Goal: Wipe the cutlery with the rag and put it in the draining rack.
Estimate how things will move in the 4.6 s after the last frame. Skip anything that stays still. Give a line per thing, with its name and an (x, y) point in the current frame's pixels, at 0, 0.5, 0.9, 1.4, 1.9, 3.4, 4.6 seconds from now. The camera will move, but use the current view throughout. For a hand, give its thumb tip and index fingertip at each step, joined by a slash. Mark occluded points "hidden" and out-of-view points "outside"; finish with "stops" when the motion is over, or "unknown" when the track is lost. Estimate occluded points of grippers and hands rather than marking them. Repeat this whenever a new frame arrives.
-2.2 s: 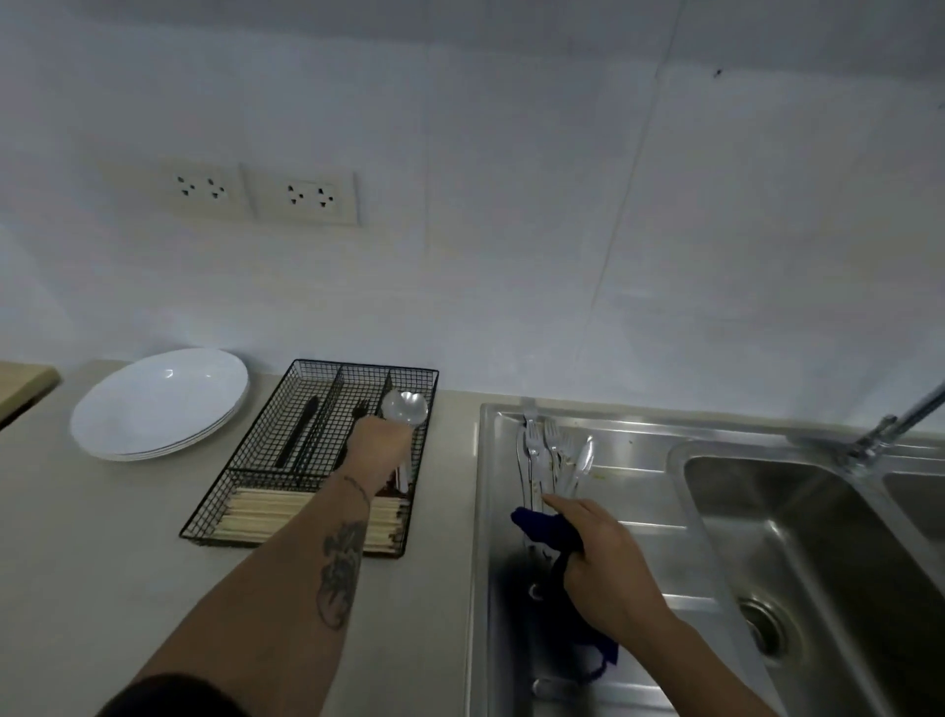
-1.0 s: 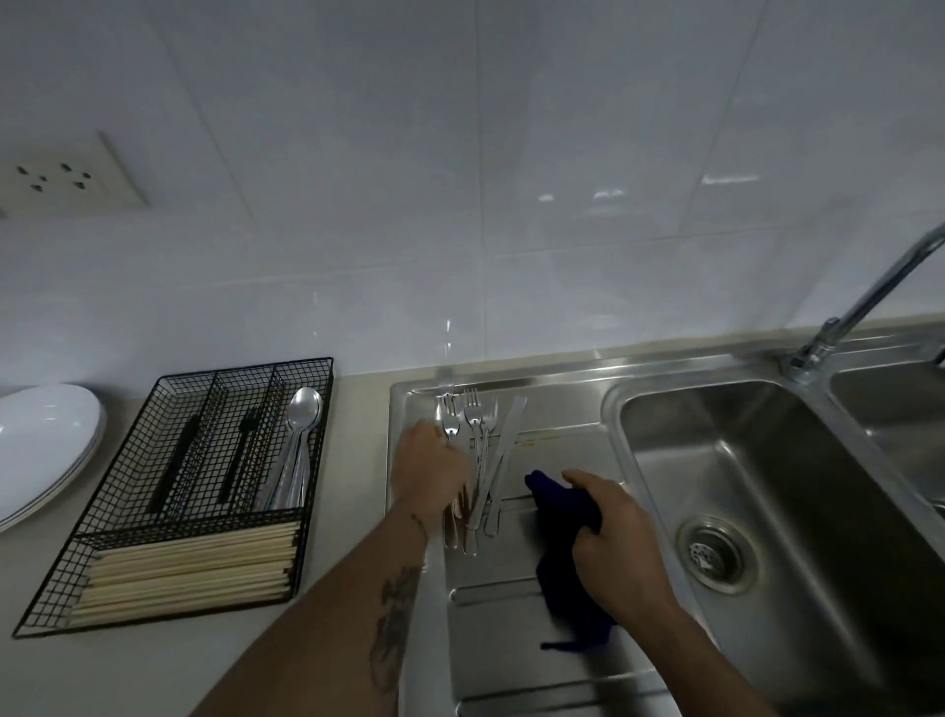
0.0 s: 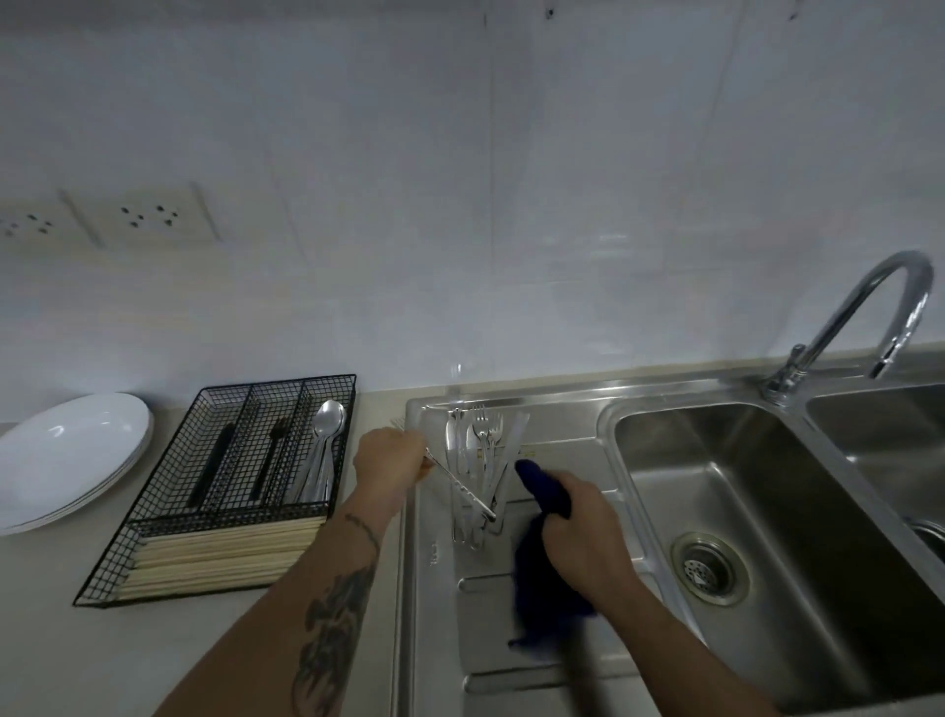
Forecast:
dark blue rag: (543, 559) (509, 550) (535, 596) (533, 630) (472, 573) (555, 543) (458, 549)
steel fork: (449, 473) (416, 502) (407, 514) (404, 537) (407, 517) (440, 563) (233, 448)
left hand: (421, 443)/(427, 452) (398, 492)/(400, 493) (362, 496)/(370, 499) (362, 500)/(366, 509) (386, 497)/(387, 508) (415, 562)/(448, 559) (236, 472)/(249, 469)
right hand: (555, 521)/(529, 477) (500, 587)/(478, 508) (556, 622)/(515, 555) (555, 606)/(518, 532) (475, 619)/(454, 542) (576, 557)/(546, 501) (476, 529)/(431, 485)

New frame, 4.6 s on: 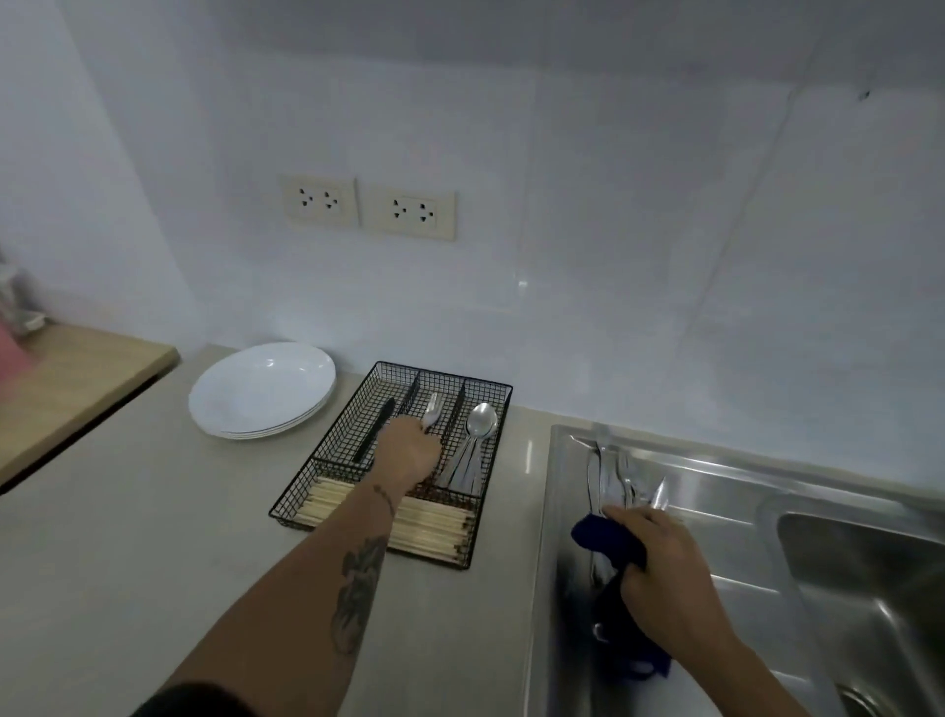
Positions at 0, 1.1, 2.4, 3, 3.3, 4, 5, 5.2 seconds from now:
dark blue rag: (620, 588) (714, 602) (692, 565) (781, 625) (748, 627) (687, 600) (666, 608) (706, 647)
steel fork: hidden (606, 470) (625, 554) (633, 592) (648, 590) (630, 592) (614, 543) (593, 551)
left hand: (422, 444)/(432, 445) (595, 474)/(600, 475) (633, 557)/(621, 580) (639, 596)/(618, 601) (641, 582)/(627, 598) (635, 601)/(637, 630) (607, 538)/(626, 545) (589, 537)/(608, 548)
right hand: (641, 575)/(602, 516) (740, 602)/(716, 541) (710, 607)/(692, 535) (771, 683)/(759, 593) (732, 701)/(730, 611) (696, 682)/(686, 587) (667, 685)/(670, 589) (729, 700)/(706, 612)

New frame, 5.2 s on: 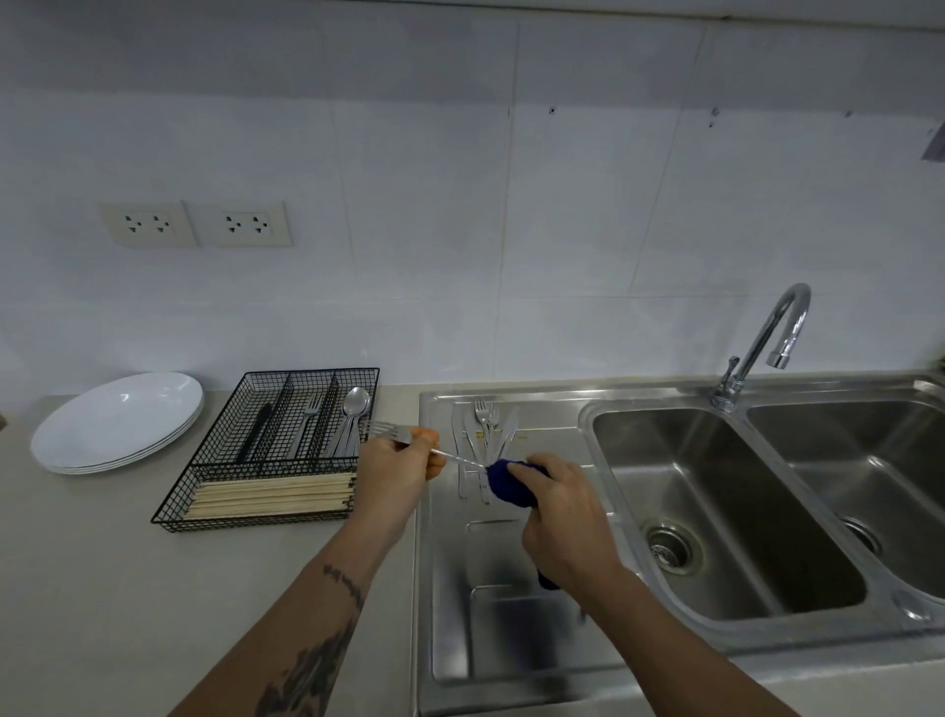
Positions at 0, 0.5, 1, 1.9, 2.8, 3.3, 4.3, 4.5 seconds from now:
dark blue rag: (517, 491) (479, 476) (483, 511) (474, 474) (551, 490) (561, 489) (561, 504) (557, 506)
steel fork: (431, 449) (441, 440) (395, 456) (306, 417) (319, 425) stops
left hand: (425, 439)/(437, 440) (433, 434)/(443, 442) (371, 440)/(387, 450) (309, 420)/(316, 425) (460, 442)/(475, 444) (487, 451)/(489, 451) (483, 447)/(479, 448) (471, 445)/(471, 449)
right hand: (535, 518)/(514, 468) (490, 509)/(479, 450) (494, 565)/(472, 501) (492, 480)/(474, 440) (540, 513)/(538, 474) (544, 541)/(531, 487) (549, 545)/(536, 494) (546, 546)/(535, 494)

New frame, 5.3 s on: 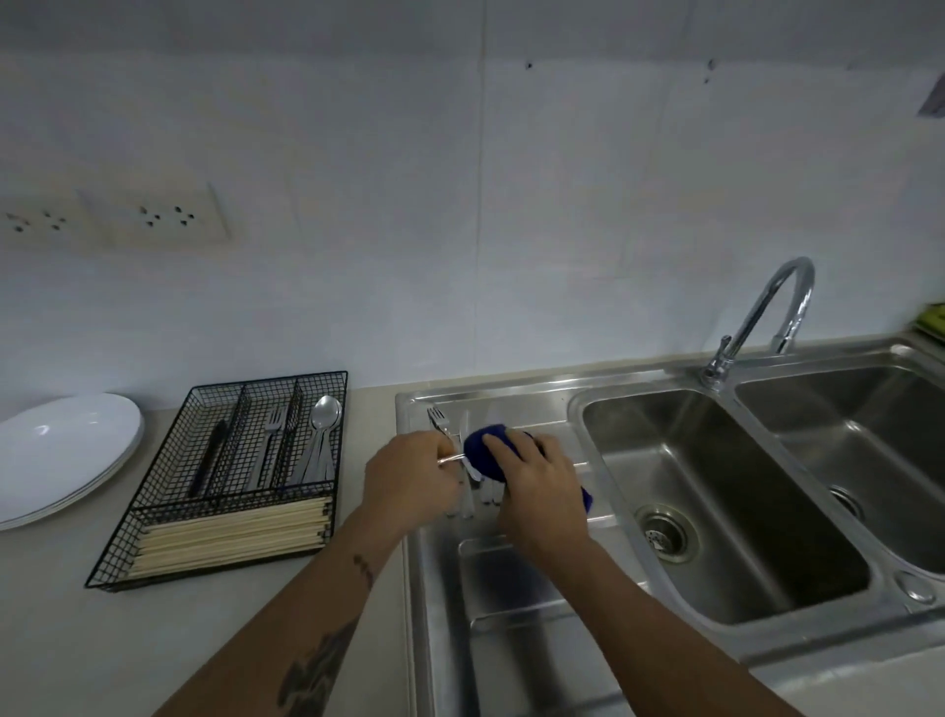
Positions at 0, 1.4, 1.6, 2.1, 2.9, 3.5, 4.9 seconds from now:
dark blue rag: (502, 458) (509, 472) (557, 488) (472, 464) (494, 495) (421, 470) (441, 505)
steel fork: (452, 458) (463, 490) (454, 478) (432, 430) (416, 442) (383, 442) (256, 427)
left hand: (451, 465)/(462, 464) (459, 489)/(467, 485) (436, 483)/(450, 500) (444, 444)/(450, 437) (409, 438)/(411, 441) (385, 439)/(393, 451) (256, 443)/(259, 440)
right hand: (506, 500)/(490, 436) (523, 519)/(502, 463) (571, 494)/(546, 447) (487, 494)/(470, 435) (523, 468)/(487, 415) (434, 507)/(410, 447) (461, 491)/(427, 457)

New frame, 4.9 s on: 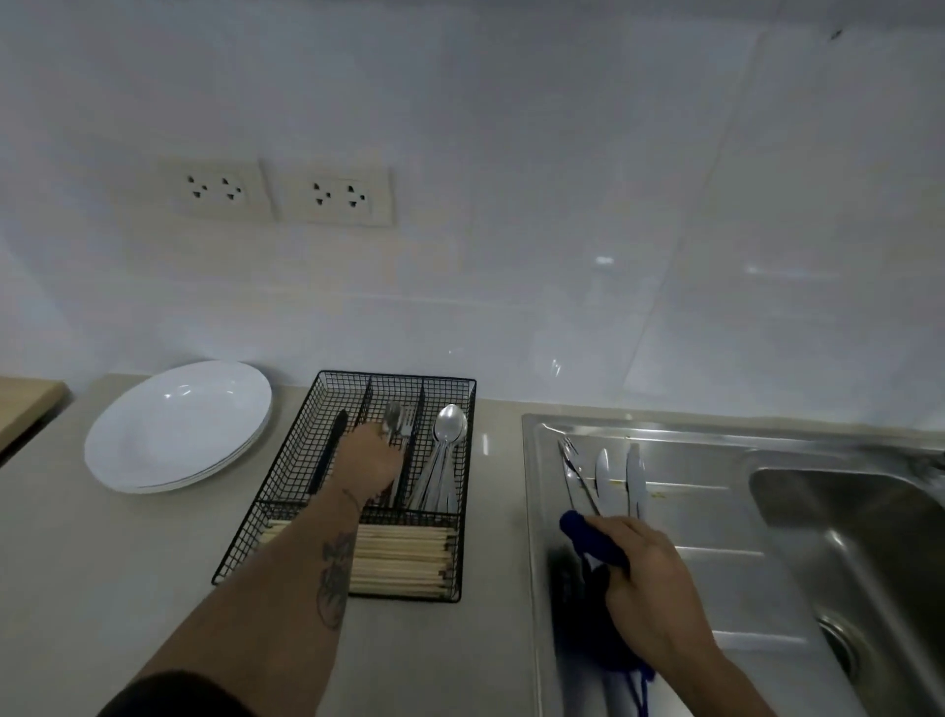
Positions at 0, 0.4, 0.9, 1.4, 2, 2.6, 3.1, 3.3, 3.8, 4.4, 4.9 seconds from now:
dark blue rag: (596, 584) (670, 596) (723, 604) (734, 604) (750, 627) (698, 537) (685, 592) (737, 589) (648, 573) (693, 568) (713, 552)
steel fork: (387, 432) (390, 443) (395, 457) stops
steel fork: (580, 478) (580, 478) (580, 478) (594, 487) (601, 501) (606, 528) (606, 565) (578, 556) (611, 599) (661, 590) (619, 543)
left hand: (388, 453)/(391, 450) (431, 454)/(437, 451) (621, 514)/(614, 517) (621, 525)/(613, 514) (596, 515)/(602, 520) (580, 544)/(593, 543) (576, 572)/(587, 575) (534, 566)/(554, 565) (595, 590)/(618, 606) (642, 583)/(672, 590) (612, 554)/(625, 546)
right hand: (622, 572)/(584, 519) (692, 572)/(656, 512) (741, 579)/(703, 528) (738, 569)/(702, 530) (749, 597)/(709, 547) (683, 615)/(666, 522) (696, 648)/(669, 553) (753, 625)/(739, 535) (655, 674)/(649, 562) (719, 649)/(697, 556) (728, 544)/(710, 471)

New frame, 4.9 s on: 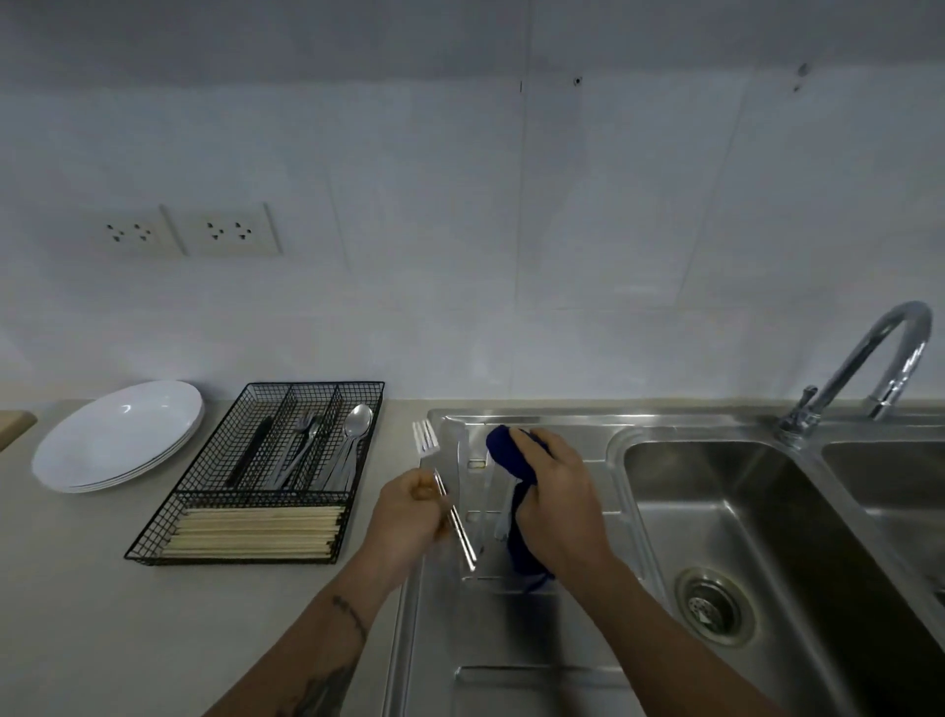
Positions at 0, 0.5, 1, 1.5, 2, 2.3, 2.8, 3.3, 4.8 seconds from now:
dark blue rag: (520, 495) (458, 477) (456, 509) (359, 493) (355, 566) (382, 568) (400, 569) (509, 576) (551, 576)
steel fork: (446, 495) (417, 454) (397, 473) (339, 470) (264, 443) (284, 431) (289, 431) (305, 454) (305, 454)
steel table knife: (464, 473) (464, 473) (464, 473) (464, 473) (464, 473) (464, 473) (464, 473) (464, 473) (442, 505)
left hand: (443, 505)/(450, 497) (436, 465)/(438, 452) (395, 471)/(398, 475) (333, 475)/(344, 484) (243, 447)/(255, 465) (276, 443)/(285, 431) (286, 460)/(289, 456) (432, 497)/(437, 509) (431, 523)/(423, 506)
right hand: (534, 488)/(518, 429) (473, 532)/(453, 456) (469, 508)/(449, 451) (380, 547)/(352, 480) (382, 541)/(353, 492) (404, 545)/(379, 497) (422, 546)/(403, 502) (522, 559)/(502, 507) (544, 611)/(514, 554)

